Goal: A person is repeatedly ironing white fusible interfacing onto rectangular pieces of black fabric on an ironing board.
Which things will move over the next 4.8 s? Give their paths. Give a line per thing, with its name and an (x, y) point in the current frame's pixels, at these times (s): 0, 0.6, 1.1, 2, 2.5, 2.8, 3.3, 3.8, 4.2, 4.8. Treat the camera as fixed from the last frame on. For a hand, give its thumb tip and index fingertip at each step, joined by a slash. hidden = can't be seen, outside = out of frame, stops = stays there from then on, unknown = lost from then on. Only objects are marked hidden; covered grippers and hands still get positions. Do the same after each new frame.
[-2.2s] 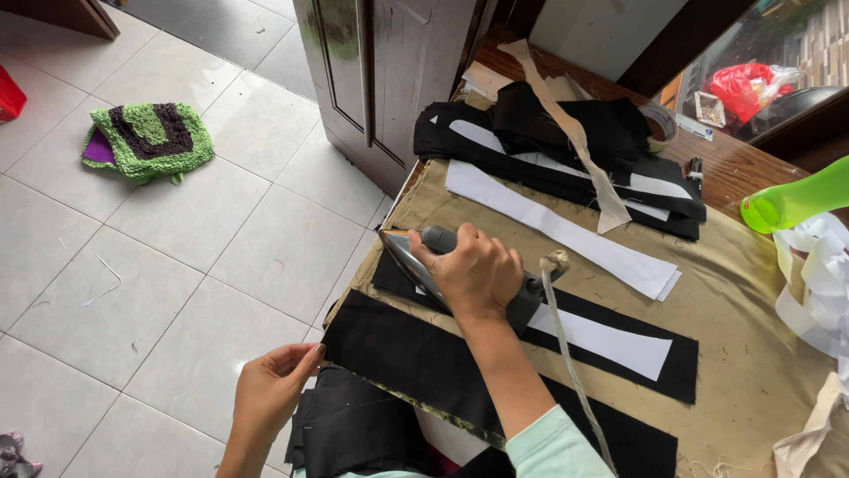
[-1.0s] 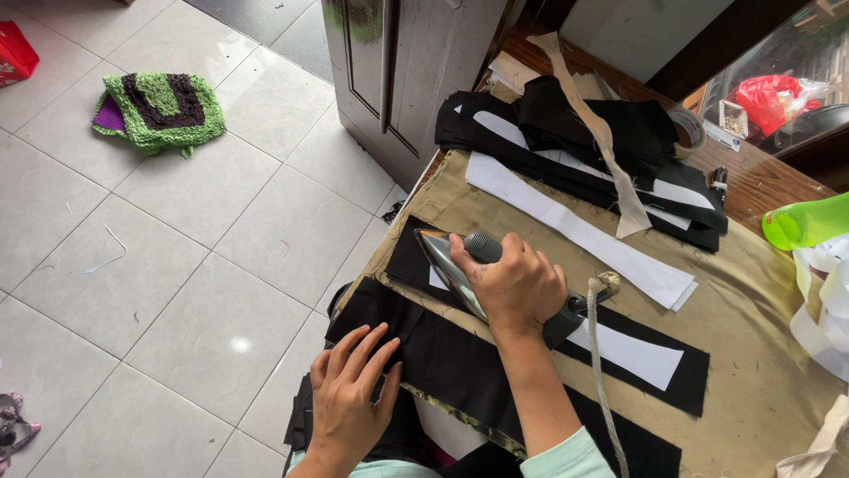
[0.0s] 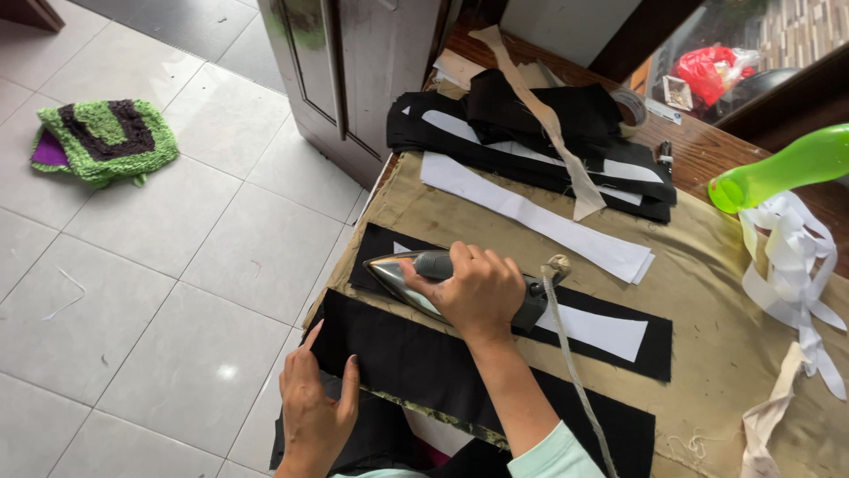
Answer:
grey clothes iron: (454, 285) (456, 285) (456, 285) (429, 264) (429, 264) (432, 266) (566, 323) (623, 344) (671, 359) (754, 362)
black fabric strip: (471, 382) (473, 383) (472, 382) (456, 383) (456, 382) (461, 381) (499, 391) (518, 399) (524, 398) (498, 392)
left hand: (353, 369)/(324, 338) (345, 348)/(328, 383) (346, 347)/(327, 387) (343, 347)/(334, 356) (341, 347)/(334, 359) (342, 344)/(334, 363) (390, 348)/(377, 356) (453, 335)/(429, 346) (448, 335)/(423, 350) (389, 334)/(405, 318)
right hand: (401, 269)/(462, 288) (400, 268)/(463, 288) (401, 268)/(463, 288) (381, 239)/(431, 256) (380, 240)/(432, 259) (383, 248)/(433, 262) (521, 308)/(563, 322) (583, 322)/(638, 350) (640, 318)/(672, 347) (744, 306)/(797, 343)

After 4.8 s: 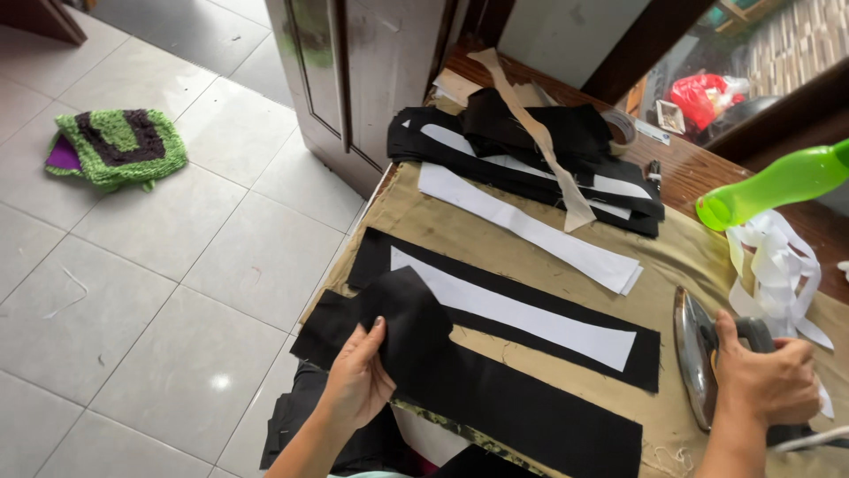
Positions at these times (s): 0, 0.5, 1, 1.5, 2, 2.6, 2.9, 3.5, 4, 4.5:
black fabric strip: (484, 392) (454, 429) (511, 346) (526, 296) (519, 299) (524, 311) stops
white interfacing strip: (527, 226) (527, 226) (527, 226) (527, 226) (527, 226) (527, 226) (528, 224) (532, 225) (542, 309) (517, 309)
left hand: (381, 331)/(397, 317) (439, 445)/(437, 429) (314, 298)/(330, 308) (347, 265)/(387, 272) (346, 273)/(382, 277) (394, 295)/(406, 263) (397, 297)/(408, 265) (496, 350)/(523, 345) (464, 274)/(478, 263) (414, 277)/(405, 255)
right hand: (726, 317)/(777, 354) outside/(451, 437) (647, 419)/(642, 405) (670, 392)/(651, 365) (670, 400)/(652, 383) (627, 325)/(630, 304) (616, 291)/(610, 285) (614, 297)/(609, 287) (670, 393)/(666, 403) (629, 377)/(618, 374)

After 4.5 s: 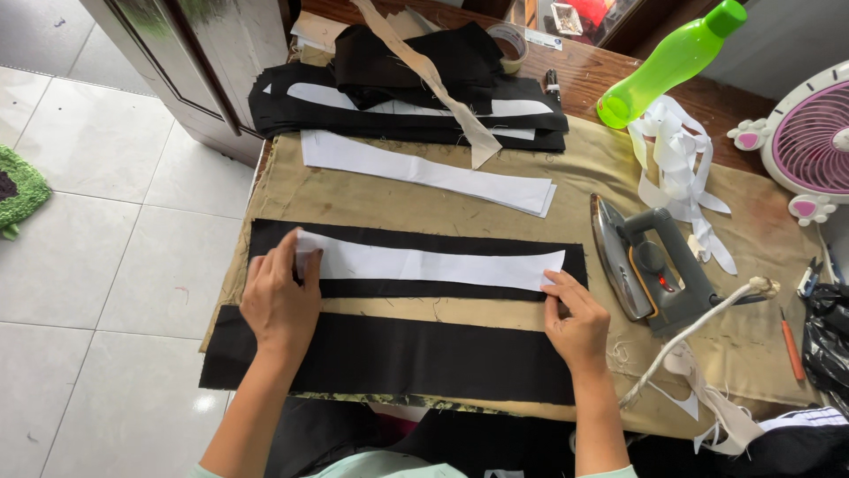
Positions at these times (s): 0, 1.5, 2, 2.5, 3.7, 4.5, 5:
grey clothes iron: (650, 266) (650, 266) (650, 266) (650, 266) (547, 271) stops
left hand: (315, 261)/(296, 242) (406, 325)/(388, 277) (407, 326)/(392, 277) (405, 325)/(391, 277) (399, 320)/(382, 272) (380, 313)/(356, 268) (365, 313)/(332, 269)
right hand: (555, 298)/(544, 299) (496, 320)/(516, 283) (498, 319)/(523, 284) (500, 319)/(524, 284) (516, 251)/(548, 269) (519, 245)/(554, 270) (519, 245)/(554, 270)

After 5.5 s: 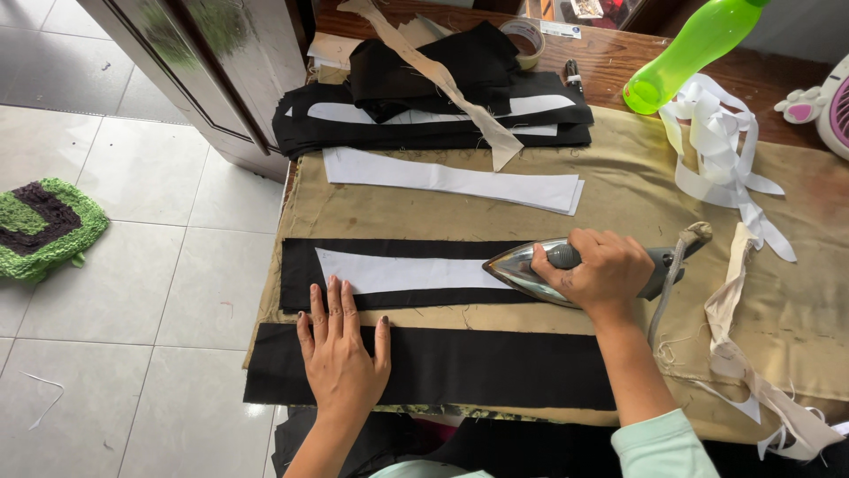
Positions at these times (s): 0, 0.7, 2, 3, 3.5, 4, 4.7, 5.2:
grey clothes iron: (578, 271) (578, 270) (569, 275) (475, 269) (475, 273) (473, 271) (475, 272) (562, 279)
right hand: (544, 249)/(581, 270) (543, 249)/(581, 272) (528, 256)/(565, 276) (428, 261)/(461, 262) (431, 261)/(465, 267) (430, 260)/(462, 267) (431, 265)/(464, 268) (522, 262)/(557, 263)

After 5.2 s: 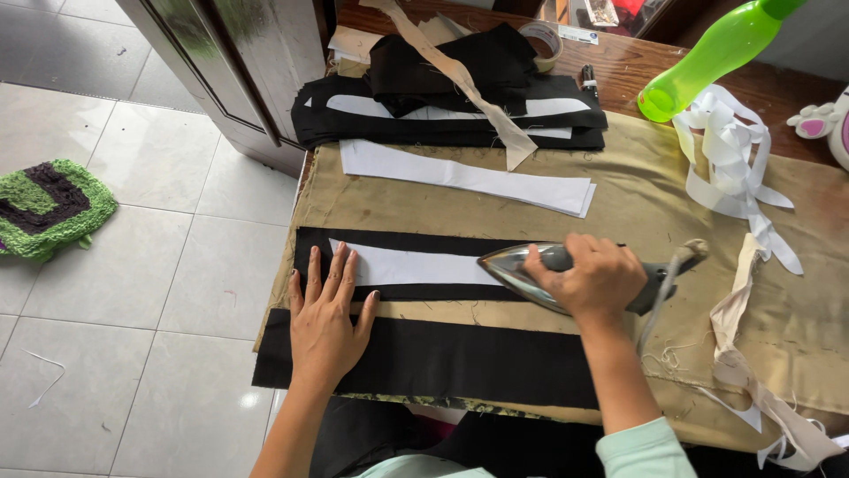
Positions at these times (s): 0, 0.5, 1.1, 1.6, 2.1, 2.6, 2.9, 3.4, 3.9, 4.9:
grey clothes iron: (573, 279) (590, 283) (360, 265) stops
black fabric strip: (444, 361) (444, 361) (426, 369) stops
left hand: (377, 303)/(355, 260) (288, 349)/(276, 330) (257, 378)/(254, 373) (252, 397)/(261, 394) (297, 386)/(279, 366) (281, 387)/(277, 365) (292, 381)/(278, 361) stops
right hand: (534, 261)/(569, 263) (560, 247)/(594, 277) (300, 237)/(346, 253) stops

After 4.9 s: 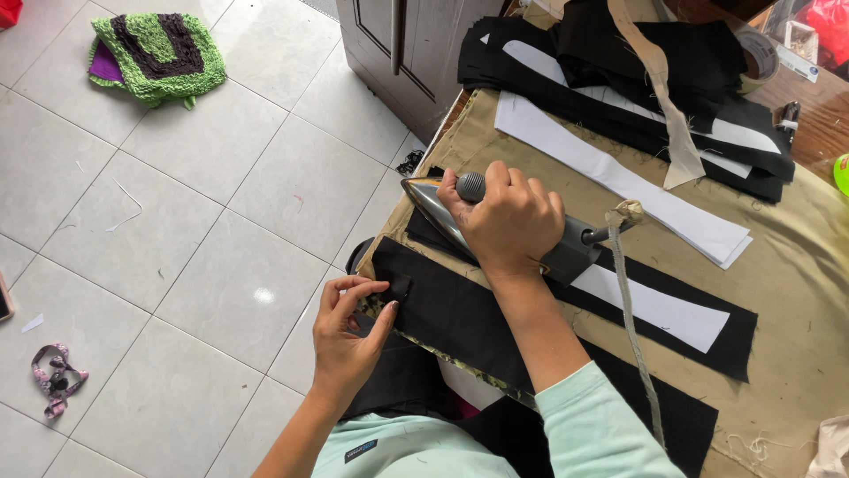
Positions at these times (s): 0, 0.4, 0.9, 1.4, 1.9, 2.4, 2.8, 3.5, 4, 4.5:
grey clothes iron: (500, 228) (501, 228) (500, 228) (500, 227) (501, 227) (553, 232) (619, 278) (653, 284) (838, 366) outside
black fabric strip: (519, 351) (520, 350) (520, 350) (521, 350) (522, 350) (541, 357) (551, 350) (550, 360) (524, 348) (526, 348)
left hand: (394, 311)/(388, 295) (394, 312)/(389, 296) (394, 311)/(389, 295) (395, 311)/(388, 295) (394, 311)/(389, 295) (426, 286)/(432, 267) (466, 254)/(464, 228) (455, 264)/(445, 226) (377, 285)/(364, 265) (384, 313)/(374, 297)
right hand: (454, 175)/(496, 210) (453, 175)/(497, 207) (453, 175)/(496, 209) (454, 174)/(496, 207) (454, 173)/(497, 207) (509, 177)/(551, 201) (580, 232)/(619, 256) (620, 239)/(652, 278) (840, 301)/outside (817, 367)/outside

